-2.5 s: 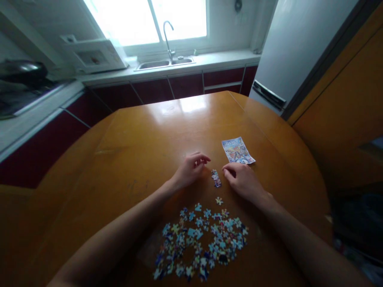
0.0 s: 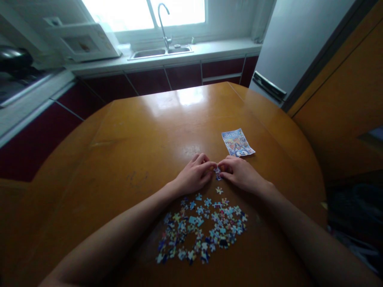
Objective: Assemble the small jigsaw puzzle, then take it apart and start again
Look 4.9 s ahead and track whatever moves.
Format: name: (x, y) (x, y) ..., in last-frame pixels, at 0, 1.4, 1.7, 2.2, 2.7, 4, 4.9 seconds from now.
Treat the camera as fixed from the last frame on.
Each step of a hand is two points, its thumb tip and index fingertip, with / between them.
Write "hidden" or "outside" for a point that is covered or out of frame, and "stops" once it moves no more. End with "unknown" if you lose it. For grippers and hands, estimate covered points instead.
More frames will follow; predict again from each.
light blue puzzle piece: hidden hidden hidden (225, 218) (219, 155) (216, 163) (216, 164)
right hand: (220, 174)/(217, 170) (230, 218)/(228, 222) (231, 226)/(229, 229) (233, 224)/(228, 230) (219, 154)/(217, 157) (216, 159)/(216, 159) (219, 168)/(216, 164)

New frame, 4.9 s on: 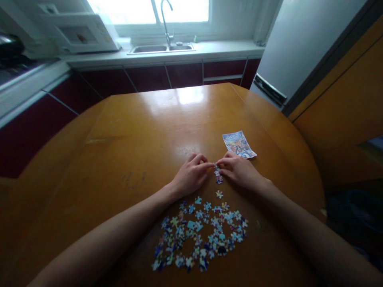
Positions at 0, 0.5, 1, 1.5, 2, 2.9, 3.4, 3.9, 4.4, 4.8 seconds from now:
right hand: (220, 171)/(216, 167) (225, 162)/(218, 164) (225, 165)/(216, 168) (223, 165)/(217, 168) (225, 166)/(217, 168) (230, 159)/(223, 160) (227, 160)/(221, 161) (227, 159)/(221, 160) (227, 161)/(221, 160) (226, 179)/(224, 180)

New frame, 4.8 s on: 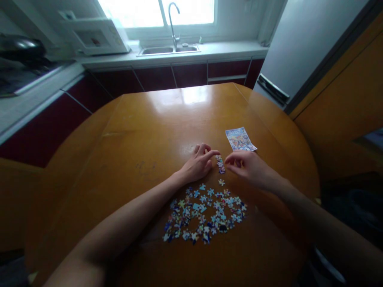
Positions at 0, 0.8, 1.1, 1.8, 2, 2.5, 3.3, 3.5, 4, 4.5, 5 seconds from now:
dark blue patterned puzzle piece: hidden (234, 216) (224, 151) (217, 154) stops
right hand: (228, 167)/(225, 168) (237, 218)/(237, 224) (225, 151)/(224, 151) (219, 152)/(216, 154) (218, 151)/(216, 153) (217, 152)/(218, 155) (232, 145)/(228, 142) (239, 143)/(236, 142) (220, 159)/(218, 155) (223, 154)/(217, 157) (223, 162)/(217, 164)

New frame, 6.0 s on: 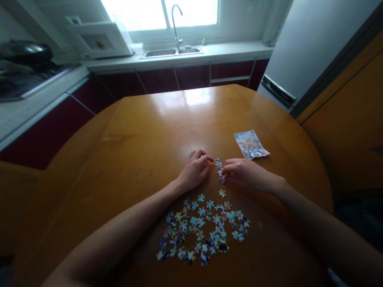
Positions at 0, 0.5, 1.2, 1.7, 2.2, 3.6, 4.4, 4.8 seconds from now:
right hand: (227, 176)/(223, 181) (226, 175)/(222, 179) (227, 174)/(223, 178) (227, 175)/(223, 178) (234, 159)/(229, 161) (229, 164)/(224, 166) (209, 217)/(212, 219) (210, 199)/(202, 201)

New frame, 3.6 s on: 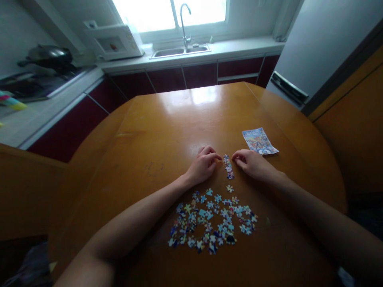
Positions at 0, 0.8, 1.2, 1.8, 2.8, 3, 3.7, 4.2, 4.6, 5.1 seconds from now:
purple and white puzzle piece: hidden hidden (231, 188) (238, 148) (226, 153) stops
left hand: (215, 161)/(222, 162) (216, 160)/(222, 162) (218, 161)/(223, 162) (228, 174)/(231, 164) (221, 166)/(228, 157) (221, 166)/(228, 158) (221, 164)/(226, 155) (221, 164)/(226, 156) (218, 160)/(222, 156) (220, 162)/(226, 156)
right hand: (236, 160)/(232, 162) (216, 210)/(220, 211) (218, 192)/(211, 193) (238, 147)/(239, 145) (228, 152)/(225, 153) (227, 152)/(226, 154) (227, 153)/(225, 155) (229, 154)/(227, 153) (226, 160)/(226, 155) (233, 151)/(229, 151)

